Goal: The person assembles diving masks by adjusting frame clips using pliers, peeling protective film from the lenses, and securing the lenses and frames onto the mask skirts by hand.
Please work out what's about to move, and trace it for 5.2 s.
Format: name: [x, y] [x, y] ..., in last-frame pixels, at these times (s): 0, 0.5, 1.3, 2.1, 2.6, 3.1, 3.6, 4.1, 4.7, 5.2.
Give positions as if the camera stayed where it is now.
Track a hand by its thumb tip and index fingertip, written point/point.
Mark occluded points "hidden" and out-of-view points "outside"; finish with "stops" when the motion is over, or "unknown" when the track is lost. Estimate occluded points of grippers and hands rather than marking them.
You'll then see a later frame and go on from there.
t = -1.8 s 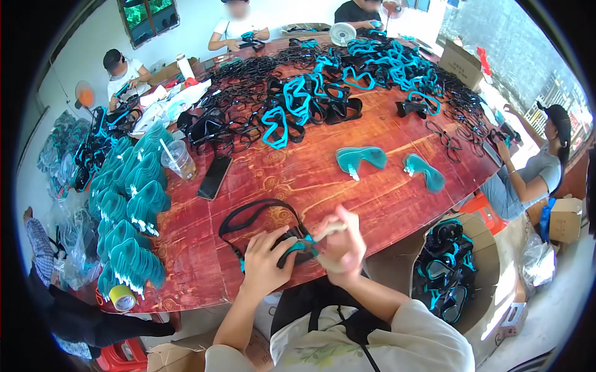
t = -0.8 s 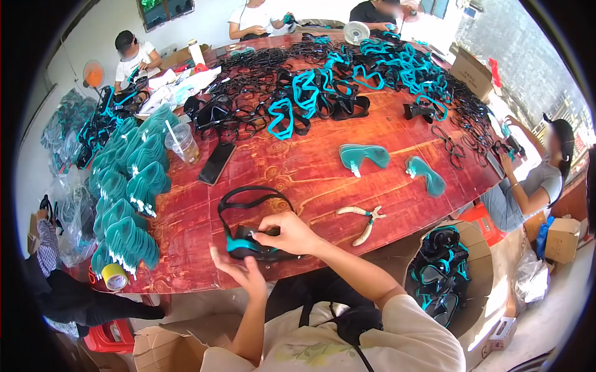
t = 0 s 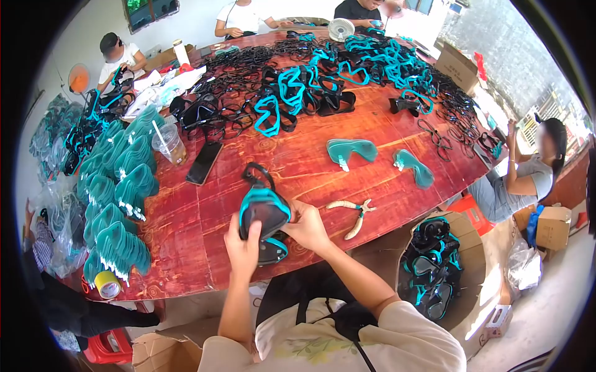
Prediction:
black and teal diving mask: [265, 221] [248, 214] [244, 208] [241, 210] [253, 227] [262, 239] [247, 241] [242, 222] [238, 213] [240, 200]
pliers with beige wrapped handles: [357, 211] [357, 211] [357, 211] [357, 211] [357, 211] [357, 211] [362, 211] [331, 211] [333, 196] [335, 183]
left hand: [259, 221]/[252, 214] [249, 184]/[242, 186] [242, 214]/[236, 201] [241, 213]/[235, 203] [254, 230]/[238, 223] [250, 238]/[256, 232] [239, 240]/[241, 232] [235, 221]/[234, 213] [231, 212]/[228, 207] [241, 201]/[231, 196]
right hand: [275, 224]/[288, 216] [265, 212]/[259, 202] [247, 203]/[245, 195] [247, 201]/[247, 193] [272, 225]/[272, 225] [314, 242]/[314, 190] [332, 221]/[339, 218] [318, 210]/[318, 199] [317, 196]/[321, 185] [324, 189]/[327, 172]

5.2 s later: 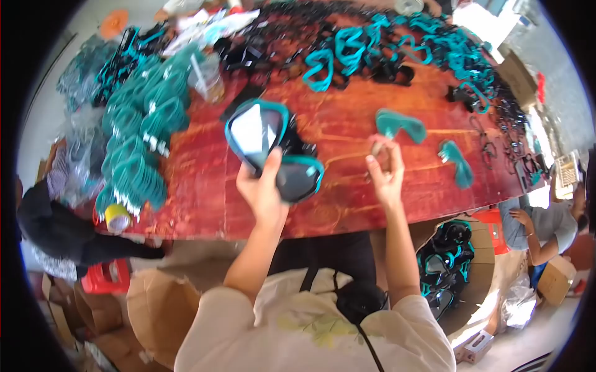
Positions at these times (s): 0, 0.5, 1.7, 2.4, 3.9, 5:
black and teal diving mask: [275, 152] [279, 151] [288, 160] [264, 154] [290, 195] [301, 166]
pliers with beige wrapped handles: [380, 156] [386, 173] [345, 181] [361, 178] [305, 179] [303, 155]
left hand: [276, 152]/[266, 145] [297, 168]/[276, 157] [310, 193]/[279, 162] [285, 177]/[252, 156] [287, 171]/[301, 173] [303, 179]/[296, 164]
right hand: [367, 159]/[375, 143] [470, 180]/[441, 117] [406, 195]/[391, 121] [427, 209]/[420, 113] [348, 240]/[300, 123] [319, 158]/[305, 101]

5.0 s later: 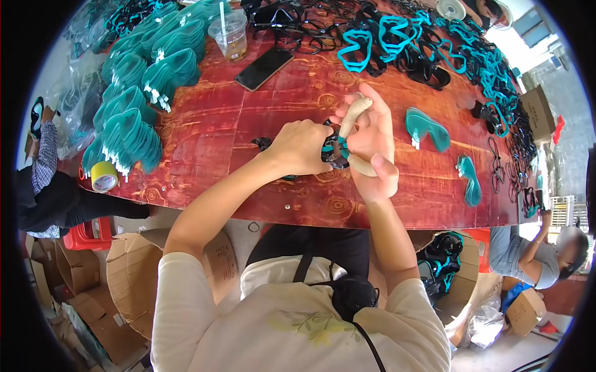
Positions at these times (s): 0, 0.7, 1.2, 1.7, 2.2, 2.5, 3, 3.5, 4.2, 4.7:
black and teal diving mask: [326, 151] [329, 153] [276, 139] [337, 206] [396, 228] [287, 152] [286, 143] [286, 147] [276, 158] [289, 133]
pliers with beige wrapped handles: [347, 147] [350, 159] hidden hidden hidden [387, 185] [409, 169] [400, 157] [383, 140] [428, 163]
left hand: [326, 166]/[321, 148] [331, 174]/[327, 152] [263, 121]/[284, 120] [330, 189]/[354, 173] [407, 243]/[407, 213] [265, 141]/[287, 131] [304, 145]/[281, 132] [323, 154]/[272, 129] [317, 165]/[272, 133] [308, 136]/[288, 125]
right hand: [377, 160]/[361, 83] [395, 186]/[382, 107] [374, 164]/[395, 138] [393, 236]/[410, 178] [463, 229]/[451, 187] [360, 194]/[389, 158] [474, 183]/[453, 140] [463, 186]/[444, 141] [445, 143]/[412, 108] [483, 217]/[489, 148]

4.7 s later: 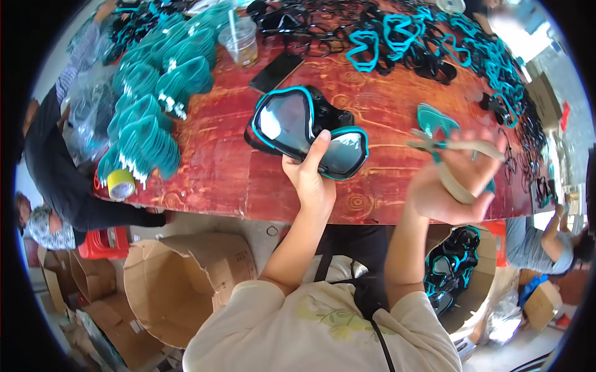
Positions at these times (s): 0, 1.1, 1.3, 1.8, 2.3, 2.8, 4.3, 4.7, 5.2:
black and teal diving mask: [309, 132] [341, 155] [344, 161] [331, 160] [321, 150] [419, 184] hidden hidden hidden
pliers with beige wrapped handles: [442, 153] [414, 138] [423, 143] [448, 142] [406, 155] stops
teal mask frame with black strap: [399, 34] [399, 34] [399, 34] [399, 34] [399, 34] [399, 34] [399, 34] [398, 33] outside
left hand: [328, 134]/[308, 124] [371, 179]/[348, 153] [376, 182]/[355, 161] [345, 167]/[333, 153] [272, 146]/[305, 131] [420, 215]/[426, 186] [369, 36]/[361, 37] [408, 50]/[398, 46] outside
right hand: [498, 200]/[498, 134] [537, 201]/[480, 54] [530, 186]/[487, 65] [443, 154]/[465, 110] [359, 179]/[359, 160] [442, 207]/[438, 193] [511, 195]/[499, 179] [504, 169]/[490, 162] [518, 213]/[502, 199]

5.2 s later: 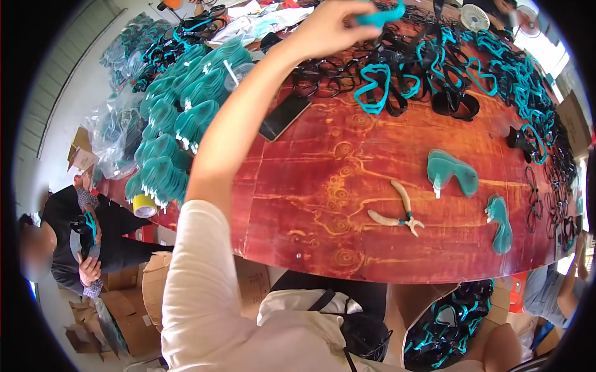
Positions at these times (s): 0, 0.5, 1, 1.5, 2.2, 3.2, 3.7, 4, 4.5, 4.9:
teal mask frame with black strap: [380, 16] [325, 214] [322, 214] [322, 214] [322, 214] [322, 214] [323, 218] [321, 218] [328, 207] [337, 213]
black rubber mask skirt: [455, 104] [455, 104] [455, 104] [455, 104] [459, 102] [331, 164] [324, 176] [328, 201] [329, 202] [338, 211]
left hand: [378, 35]/[374, 27] [284, 222]/[295, 219] [283, 184]/[282, 181] [273, 148]/[275, 151] [276, 145]/[279, 151] [288, 139]/[292, 128] [311, 198]/[298, 193] [312, 205]/[299, 188] [315, 186]/[301, 182] [320, 202]/[308, 197]
right hand: [457, 346]/[455, 317] outside unknown

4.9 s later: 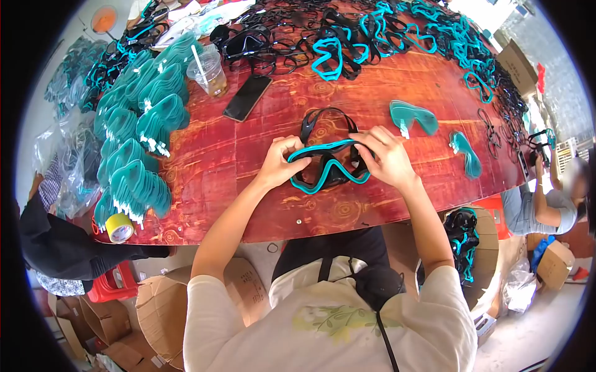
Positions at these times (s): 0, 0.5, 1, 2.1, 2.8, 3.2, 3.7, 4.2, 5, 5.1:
pliers with beige wrapped handles: [384, 154] [384, 154] [384, 154] [384, 154] [383, 155] [393, 164] [407, 171] stops
teal mask frame with black strap: [329, 165] [328, 159] [320, 166] [325, 177] [329, 179] [299, 148] [319, 160] stops
black rubber mask skirt: [329, 164] [329, 161] [321, 169] [325, 175] [329, 177] [301, 150] [320, 159] stops
mask lens with teal film: [413, 116] [413, 116] [413, 116] [413, 116] [413, 116] [413, 116] [413, 116] [412, 114] [360, 205] [357, 203]
left hand: [309, 161]/[297, 158] [306, 158]/[295, 129] [296, 152]/[291, 142] [312, 198]/[316, 175] [284, 183]/[278, 162] [253, 155]/[255, 146] [282, 163]/[280, 142] [283, 171]/[256, 147] [335, 193]/[316, 164] [317, 196]/[306, 174]
right hand: [359, 146]/[353, 135] [355, 144]/[349, 134] [340, 157]/[347, 150] [331, 200]/[335, 176] [385, 167]/[387, 156] [390, 178]/[387, 167] [422, 123]/[419, 102] [419, 118]/[412, 100] [349, 201]/[347, 187] [348, 193]/[345, 177]

